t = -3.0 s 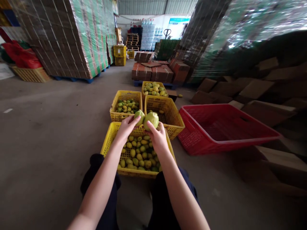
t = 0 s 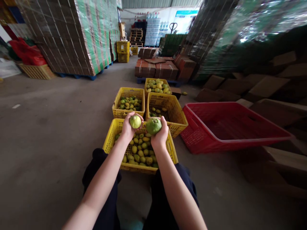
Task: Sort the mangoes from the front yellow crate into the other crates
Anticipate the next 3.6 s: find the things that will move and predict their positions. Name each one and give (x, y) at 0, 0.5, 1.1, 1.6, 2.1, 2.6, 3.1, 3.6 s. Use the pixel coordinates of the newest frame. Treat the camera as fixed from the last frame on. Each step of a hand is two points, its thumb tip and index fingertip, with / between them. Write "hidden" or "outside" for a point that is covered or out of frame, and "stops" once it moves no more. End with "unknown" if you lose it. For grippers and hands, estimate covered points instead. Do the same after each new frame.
small yellow-green mango: (135, 121) (137, 126) (135, 119) (136, 122) (138, 123) (137, 126) (134, 119) (129, 196)
large green mango: (153, 127) (150, 130) (146, 122) (148, 124) (151, 125) (152, 129) (157, 128) (172, 139)
left hand: (135, 112)/(140, 118) (136, 115)/(143, 120) (135, 112)/(136, 114) (132, 108)/(137, 118) (136, 107)/(142, 118) (135, 113)/(136, 118) (133, 114)/(139, 113) (141, 206)/(137, 198)
right hand: (163, 116)/(153, 119) (159, 123)/(145, 122) (149, 115)/(141, 119) (149, 115)/(142, 122) (159, 114)/(150, 114) (160, 119)/(148, 120) (162, 120)/(157, 120) (178, 133)/(172, 132)

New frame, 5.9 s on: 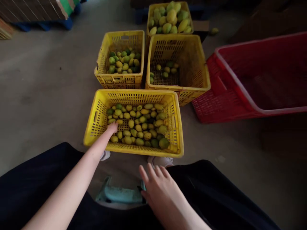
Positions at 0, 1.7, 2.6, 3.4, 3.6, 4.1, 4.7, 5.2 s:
yellow mango: hidden (229, 157) (179, 146) (147, 119) (144, 122) (147, 126) (141, 131) (142, 121)
greenish-yellow mango: hidden hidden (131, 125) (110, 115) (109, 112) (102, 120) (103, 120) (104, 117)
left hand: (119, 128)/(119, 125) (137, 136)/(134, 132) (133, 132)/(128, 124) (103, 93)/(113, 97) (98, 88)/(112, 96) (86, 93)/(106, 102) (87, 93)/(106, 103) (89, 86)/(103, 100)
right hand: (142, 187)/(139, 165) (244, 154)/(228, 143) (181, 133)/(185, 133) (153, 90)/(142, 98) (153, 90)/(142, 101) (159, 93)/(144, 105) (147, 100)/(135, 113) (149, 89)/(134, 102)

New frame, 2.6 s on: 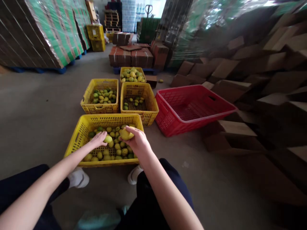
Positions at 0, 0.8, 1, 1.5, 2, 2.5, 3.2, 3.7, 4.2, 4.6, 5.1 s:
yellow mango: (126, 134) (109, 120) (106, 119) (106, 119) (103, 120) (105, 118) (90, 114) (81, 118) (73, 121) (75, 122) (89, 119)
greenish-yellow mango: (108, 139) (92, 122) (91, 120) (88, 121) (88, 122) (88, 121) (86, 123) (101, 116) (85, 120) (85, 121) (103, 119)
left hand: (109, 144)/(106, 138) (89, 111)/(94, 113) (87, 108)/(94, 112) (83, 108)/(91, 113) (83, 109)/(90, 114) (83, 107)/(89, 113) (84, 112)/(91, 111) (72, 111)/(78, 113) (66, 111)/(74, 116) (69, 112)/(75, 117) (87, 111)/(88, 112)
right hand: (125, 126)/(129, 127) (110, 108)/(106, 111) (108, 107)/(105, 111) (108, 107)/(105, 111) (104, 108)/(101, 114) (106, 106)/(102, 111) (85, 117)/(82, 118) (110, 105)/(99, 112) (94, 110)/(85, 115) (92, 112)/(85, 116) (109, 106)/(103, 112)

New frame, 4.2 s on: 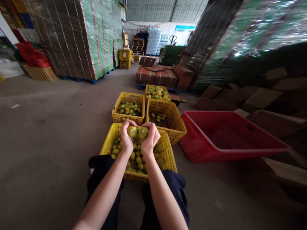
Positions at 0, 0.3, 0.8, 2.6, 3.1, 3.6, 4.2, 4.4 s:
yellow mango: (132, 132) (134, 133) (135, 131) (116, 157) (119, 155) (121, 153) (128, 155) (129, 153)
greenish-yellow mango: (143, 133) (142, 133) (145, 132) (156, 166) (159, 166) (151, 168) (144, 161) (145, 160)
left hand: (127, 122)/(134, 127) (129, 123)/(136, 128) (134, 123)/(136, 124) (114, 147)/(115, 147) unknown
right hand: (154, 126)/(142, 128) (152, 127)/(142, 129) (152, 122)/(147, 126) (158, 158)/(152, 157) (164, 156)/(154, 158) (153, 161)/(149, 164) (145, 157)/(142, 157) (146, 156)/(144, 156)

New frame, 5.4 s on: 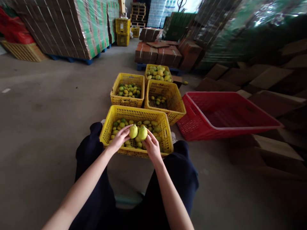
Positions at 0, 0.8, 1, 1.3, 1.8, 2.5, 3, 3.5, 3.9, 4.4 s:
yellow mango: (133, 131) (129, 137) (127, 137) (129, 139) (126, 137) (127, 139) (127, 135) (133, 133) (135, 130) (130, 138)
greenish-yellow mango: (142, 133) (145, 142) (148, 143) (143, 145) (145, 144) (144, 145) (143, 139) (145, 135) (145, 132) (140, 139)
left hand: (132, 130)/(132, 127) (129, 129)/(132, 129) (129, 129)/(128, 132) (129, 133)/(132, 133) (126, 128)/(129, 130) (127, 130)/(131, 133) (126, 130)/(130, 132) (138, 138)/(132, 128) (135, 132)/(132, 126) (129, 129)/(132, 129)
right hand: (147, 135)/(145, 130) (148, 135)/(144, 137) (150, 135)/(147, 138) (144, 136)/(141, 139) (146, 135)/(143, 137) (147, 137)/(142, 137) (146, 134)/(142, 136) (140, 140)/(147, 130) (143, 137)/(148, 129) (133, 140)/(136, 138)

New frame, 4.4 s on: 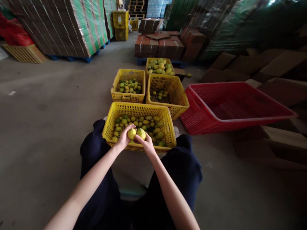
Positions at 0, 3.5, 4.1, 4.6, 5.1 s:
greenish-yellow mango: (141, 134) (148, 171) hidden hidden hidden
left hand: (131, 125)/(134, 125) (130, 145)/(130, 145) (129, 144)/(128, 144) (122, 140)/(123, 141) (137, 134)/(138, 131)
right hand: (134, 135)/(137, 133) (147, 163)/(145, 164) (152, 139)/(151, 137) (151, 126)/(150, 126) (141, 143)/(142, 135)

